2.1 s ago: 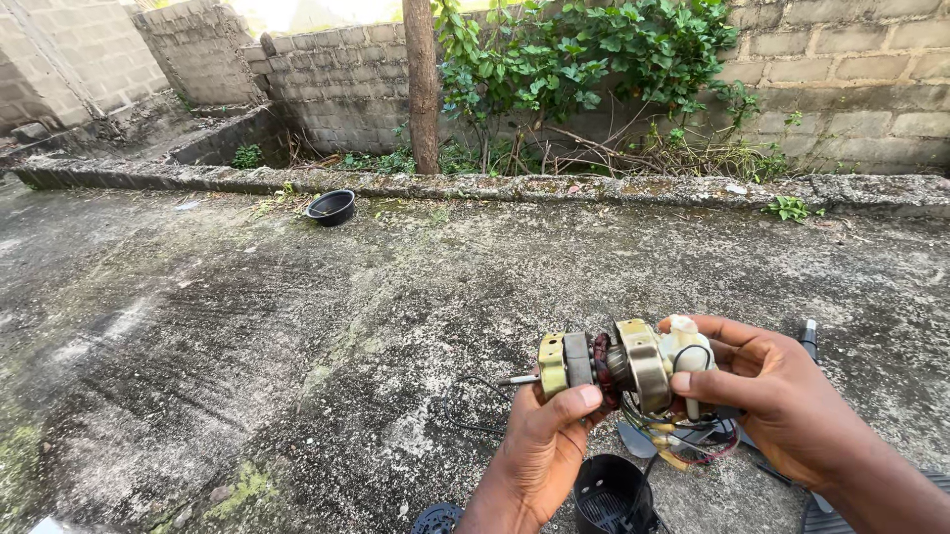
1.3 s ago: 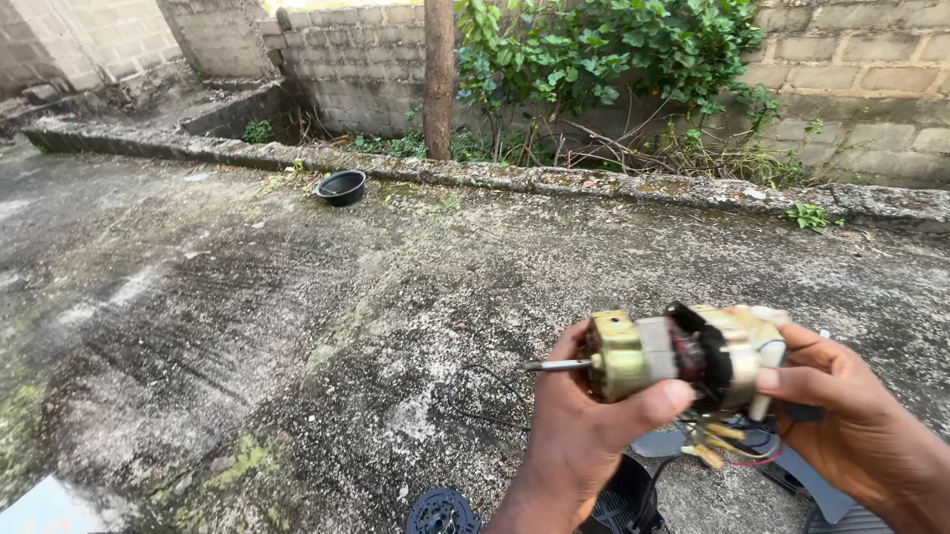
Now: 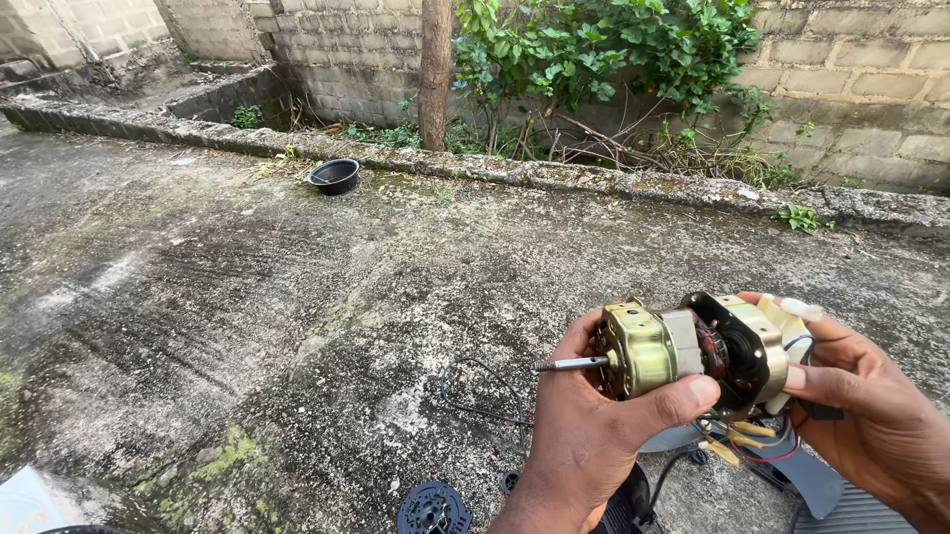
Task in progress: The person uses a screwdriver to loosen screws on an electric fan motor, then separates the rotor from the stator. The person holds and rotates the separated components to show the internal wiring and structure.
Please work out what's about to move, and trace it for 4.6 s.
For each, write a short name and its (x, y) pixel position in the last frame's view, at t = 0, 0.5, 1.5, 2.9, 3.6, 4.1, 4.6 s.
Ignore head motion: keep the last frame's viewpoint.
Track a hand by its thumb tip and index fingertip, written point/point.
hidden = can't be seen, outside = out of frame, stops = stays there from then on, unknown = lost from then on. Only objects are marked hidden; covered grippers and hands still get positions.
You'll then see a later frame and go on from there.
electric fan motor with wires: (701, 352) (688, 350) (705, 373) (704, 376) (709, 386) (670, 381) (717, 341)
left hand: (702, 388)/(659, 325) (689, 385)/(645, 324) (726, 422)/(658, 328) (712, 410)/(667, 345) (723, 441)/(666, 326) (645, 352)/(638, 357) (574, 327)/(663, 331)
right hand: (787, 371)/(747, 306) (799, 355)/(753, 316) (770, 408)/(738, 334) (781, 402)/(740, 361) (791, 418)/(740, 356) (744, 400)/(723, 362) (807, 339)/(794, 270)

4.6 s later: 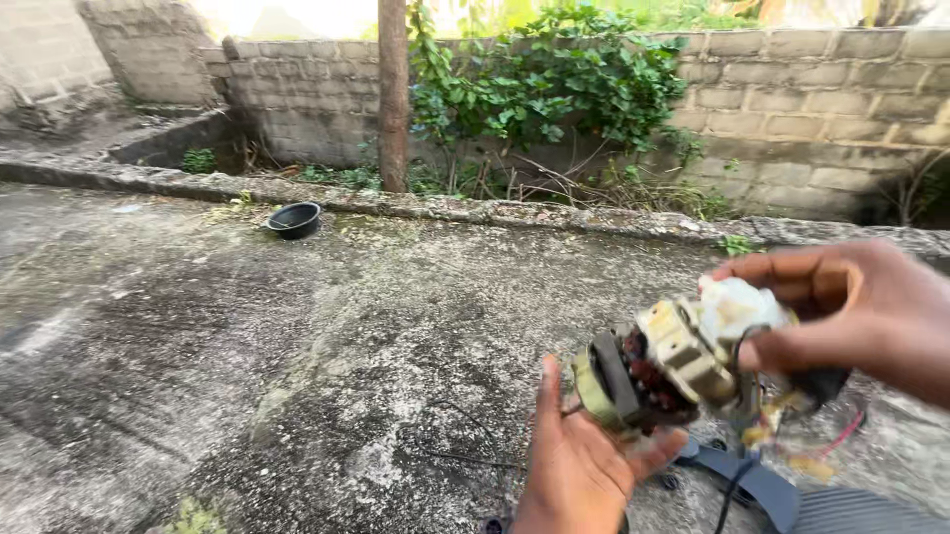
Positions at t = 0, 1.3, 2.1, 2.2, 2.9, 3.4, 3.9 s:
electric fan motor with wires: (671, 360) (522, 378) (519, 367) (518, 366) (509, 366) (520, 368) (519, 374)
left hand: (540, 358)/(622, 355) (487, 348)/(512, 351) (476, 331)/(502, 328) (468, 330)/(499, 326) (469, 330)/(497, 329) (492, 333)/(510, 337) (482, 330)/(509, 337)
right hand: (747, 353)/(731, 289) (588, 423)/(564, 466) (569, 435)/(565, 464) (565, 433)/(561, 463) (556, 439)/(557, 471) (565, 437)/(575, 475) (565, 442)/(569, 483)

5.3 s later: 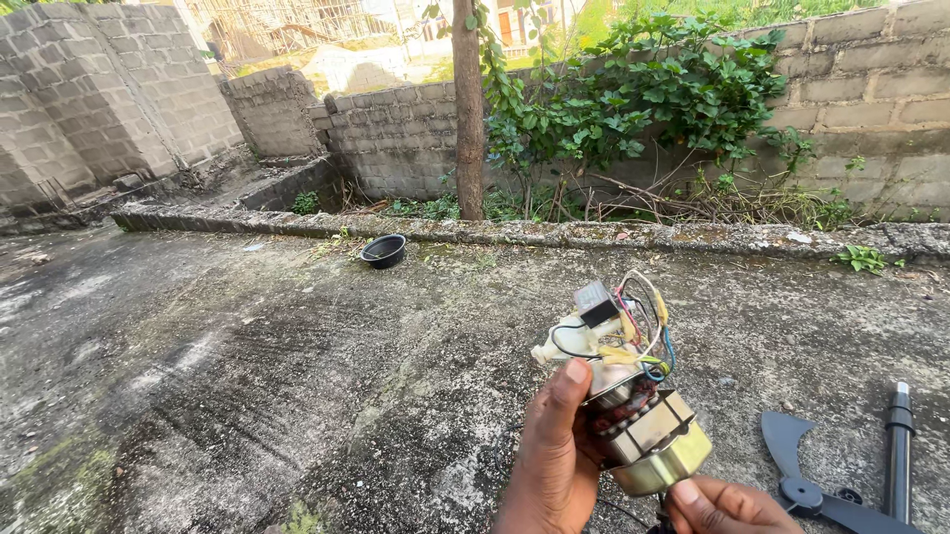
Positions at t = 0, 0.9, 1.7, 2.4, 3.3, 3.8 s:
electric fan motor with wires: (626, 402) (604, 404) (625, 421) (624, 412) (644, 426) (642, 422)
left hand: (575, 366)/(617, 354) (553, 364)/(589, 362) (598, 374)/(608, 374) (630, 385)/(612, 390) (621, 381)/(639, 400) (631, 380)/(643, 411)
right hand: (678, 481)/(683, 523) (688, 456)/(659, 505) (706, 432)/(713, 412) (626, 437)/(647, 416) (659, 407)/(642, 421) (663, 402)/(632, 419)

